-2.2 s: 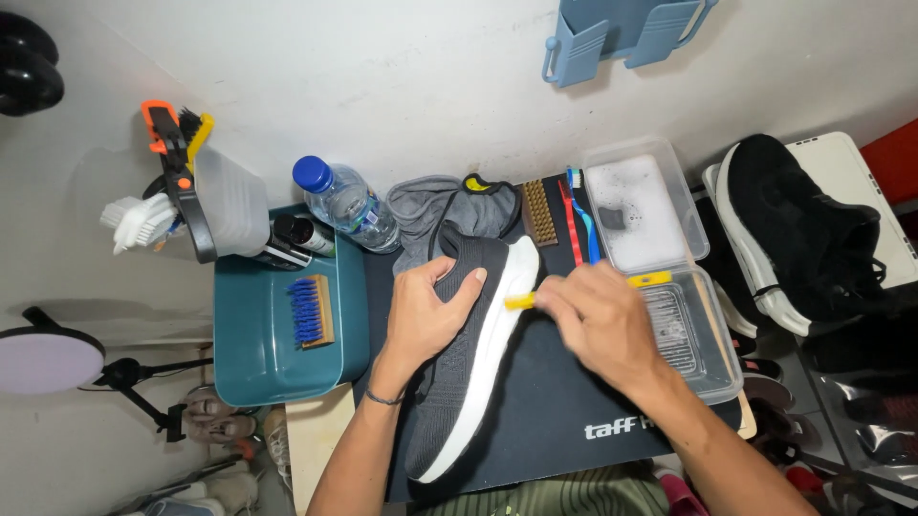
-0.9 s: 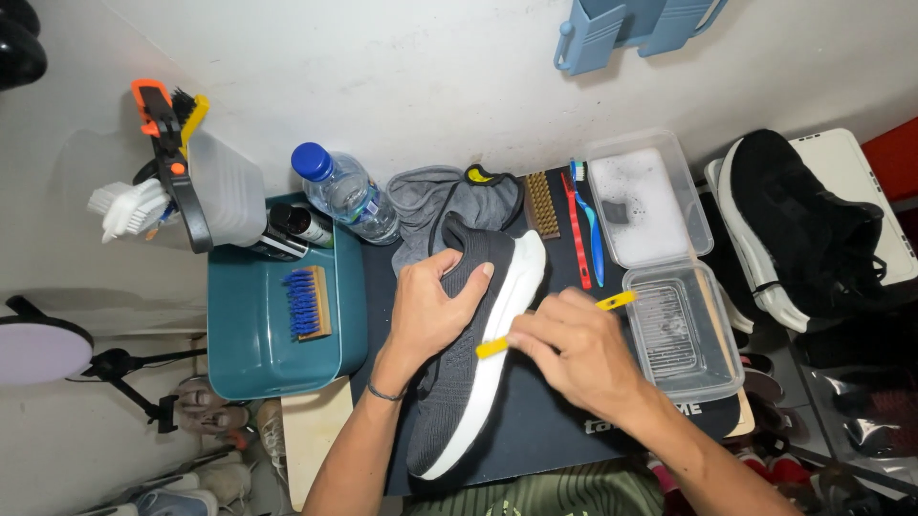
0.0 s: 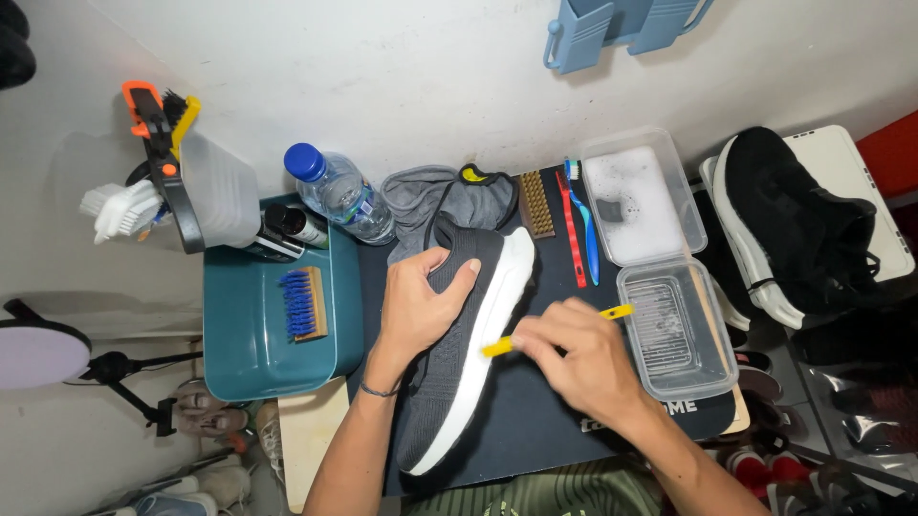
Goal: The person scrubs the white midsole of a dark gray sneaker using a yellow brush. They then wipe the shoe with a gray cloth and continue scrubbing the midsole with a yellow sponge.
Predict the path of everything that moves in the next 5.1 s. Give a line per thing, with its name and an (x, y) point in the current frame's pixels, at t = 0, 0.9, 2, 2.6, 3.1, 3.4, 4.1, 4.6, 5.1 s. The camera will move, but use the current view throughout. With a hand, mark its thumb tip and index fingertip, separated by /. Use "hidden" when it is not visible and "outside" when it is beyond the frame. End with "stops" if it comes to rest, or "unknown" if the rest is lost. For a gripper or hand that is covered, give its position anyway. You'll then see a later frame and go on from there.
yellow toothbrush: (558, 330) (534, 344) (545, 342) (548, 341) (554, 340) (542, 357) (553, 339) (537, 352) (537, 344)
left hand: (469, 263)/(446, 287) (466, 264)/(457, 287) (470, 265)/(459, 289) (475, 264)/(425, 290) (476, 263)/(425, 289) (478, 263)/(427, 292) (472, 264)/(459, 292) stops
right hand: (522, 328)/(518, 332) (498, 359)/(491, 360) (501, 346)/(501, 348) (508, 342)/(509, 349) (513, 335)/(513, 340) (496, 365)/(499, 366) (508, 341)/(511, 348) (496, 361)/(496, 363) (498, 356)/(495, 357)

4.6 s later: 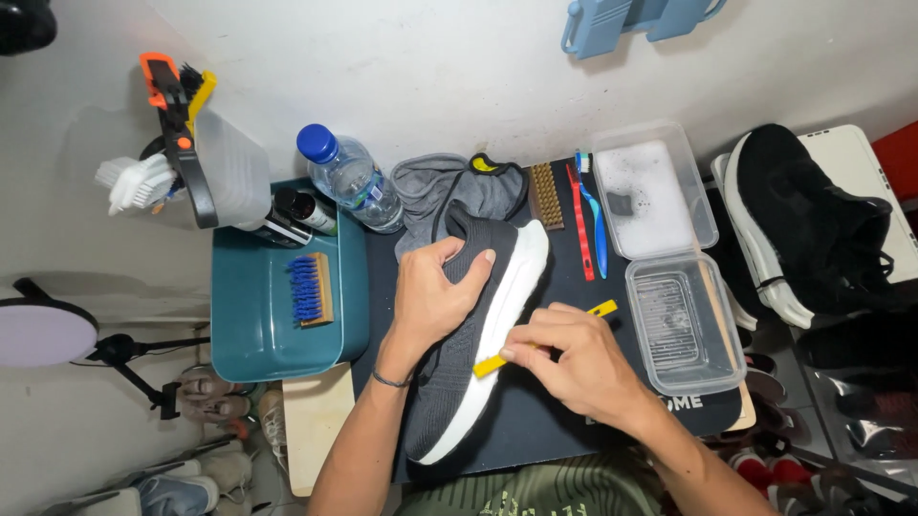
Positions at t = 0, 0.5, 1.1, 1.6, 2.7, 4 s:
yellow toothbrush: (545, 338) (545, 330) (599, 275) (594, 268) (552, 221) (599, 194)
right hand: (504, 346)/(504, 348) (505, 342)/(503, 342) (553, 265)/(547, 269) (547, 265)/(545, 270) (514, 251)/(517, 254) (548, 214)/(546, 214)

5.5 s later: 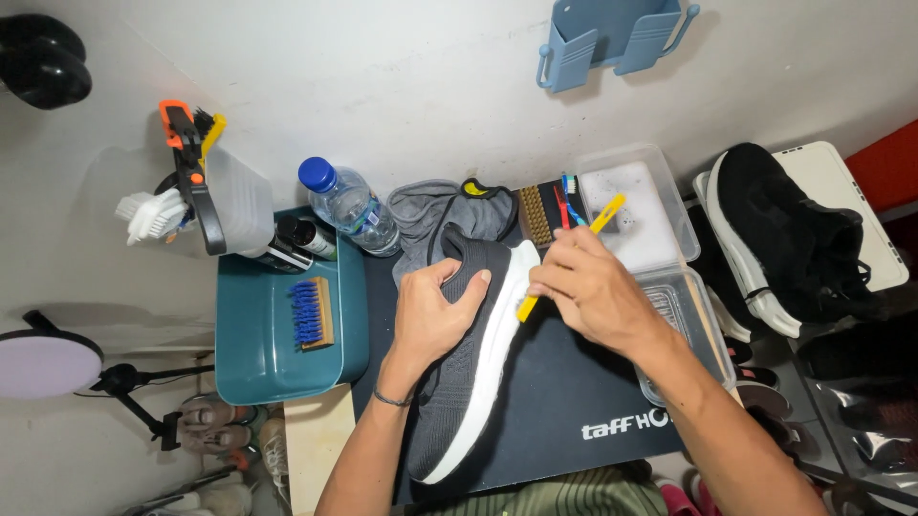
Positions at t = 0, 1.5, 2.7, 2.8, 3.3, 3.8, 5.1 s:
dark gray knit sneaker with white midsole: (466, 357) (467, 355) (468, 366) (469, 367) (447, 364) (445, 368) (456, 360)
yellow toothbrush: (571, 257) (554, 307) (643, 244) (636, 247) stops
gray and yellow microfiber cloth: (478, 212) (478, 212) (478, 212) (478, 212) (478, 212) (475, 215) (517, 294)
left hand: (479, 273)/(467, 298) (478, 272)/(467, 295) (476, 278)/(473, 294) (473, 281)/(472, 299) (426, 289)/(430, 308) (424, 292)/(427, 309) (455, 274)/(449, 299)
right hand: (525, 287)/(529, 284) (512, 331)/(514, 329) (643, 247)/(652, 247) (630, 245)/(650, 245) (517, 295)/(523, 265) (476, 256)/(472, 225) (501, 264)/(513, 255)

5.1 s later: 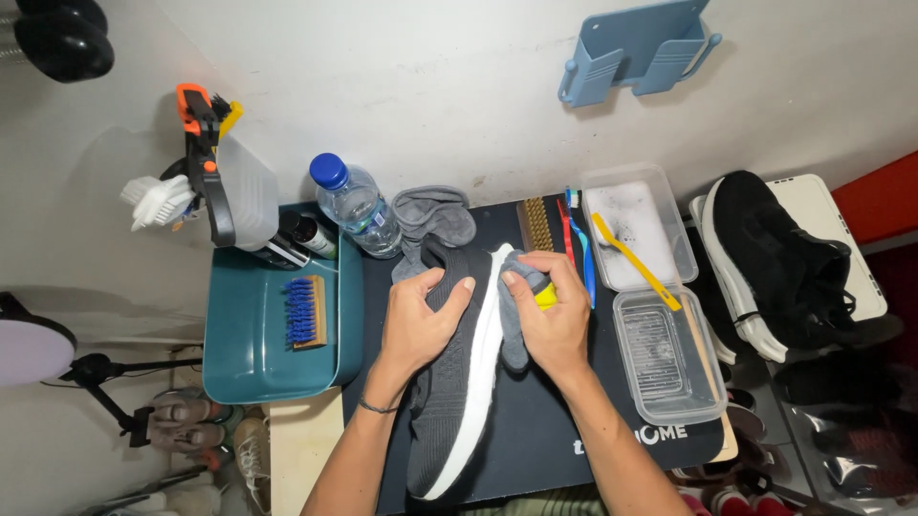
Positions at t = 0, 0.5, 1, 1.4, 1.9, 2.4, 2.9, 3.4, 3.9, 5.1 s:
gray and yellow microfiber cloth: (522, 304) (515, 302) (519, 299) (523, 306) (542, 312) (523, 306) (530, 320) (520, 315) (519, 325) (507, 318)
left hand: (460, 281)/(452, 305) (460, 283)/(462, 296) (474, 286)/(468, 301) (470, 290)/(467, 304) (464, 288)/(462, 303) (468, 286)/(462, 304) (470, 292)/(464, 314) (465, 288)/(461, 306) (466, 292)/(422, 317) (469, 293)/(429, 318)
right hand: (509, 273)/(521, 265) (504, 269)/(501, 267) (517, 269)/(516, 266) (525, 272)/(528, 268) (559, 274)/(569, 269) (511, 290)/(509, 285) (512, 313)/(509, 306) (506, 308)/(503, 304) (505, 325)/(507, 307) (487, 327)/(482, 309)

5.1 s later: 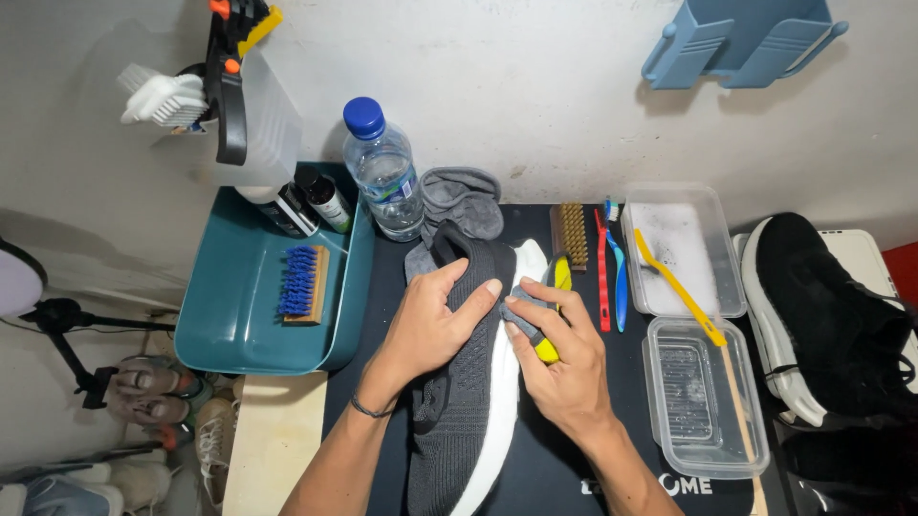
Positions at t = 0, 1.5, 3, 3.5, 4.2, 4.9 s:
gray and yellow microfiber cloth: (536, 318) (538, 344) (529, 361) (549, 383) (543, 339) (523, 340)
left hand: (497, 283)/(447, 304) (491, 283)/(448, 306) (492, 283)/(447, 305) (487, 284)/(446, 307) (489, 283)/(445, 308) (486, 282)/(467, 312)
right hand: (512, 325)/(510, 303) (519, 359)/(517, 347) (498, 376)/(503, 380) (557, 353)/(565, 356) (507, 352)/(523, 317) (505, 336)/(526, 306)

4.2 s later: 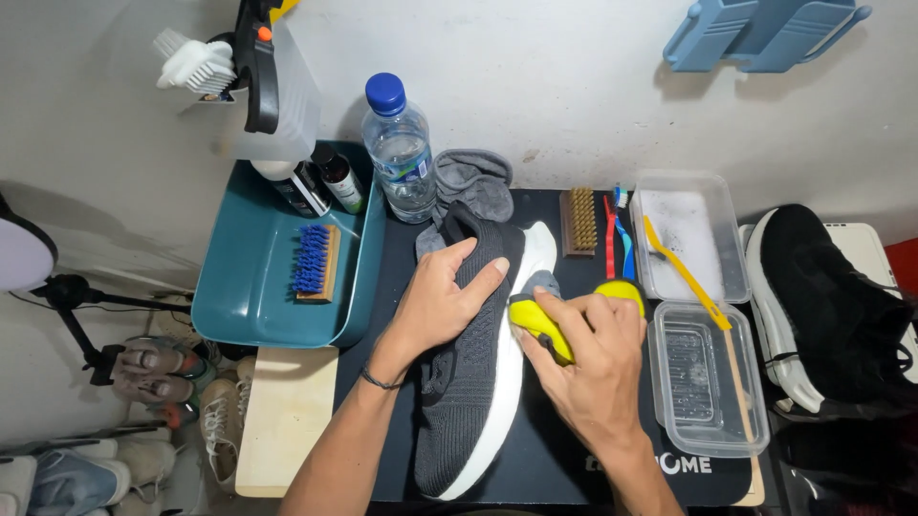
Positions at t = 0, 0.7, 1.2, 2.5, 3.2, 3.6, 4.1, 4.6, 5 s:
gray and yellow microfiber cloth: (556, 315) (535, 317) (561, 299) (556, 306) (562, 286) (560, 286) (571, 282) (576, 304) (579, 325)
left hand: (505, 260)/(461, 283) (502, 260)/(481, 288) (501, 262)/(486, 290) (518, 267)/(465, 284) (505, 265)/(489, 285) (507, 262)/(485, 289) (514, 265)/(489, 289) (506, 262)/(487, 287) (507, 261)/(455, 279)
right hand: (521, 328)/(538, 294) (518, 313)/(539, 284) (557, 316)/(568, 266) (544, 317)/(553, 295) (547, 285)/(558, 267) (558, 263)/(562, 260) (550, 271)/(553, 267) (569, 290)/(563, 283) (595, 345)/(597, 285)

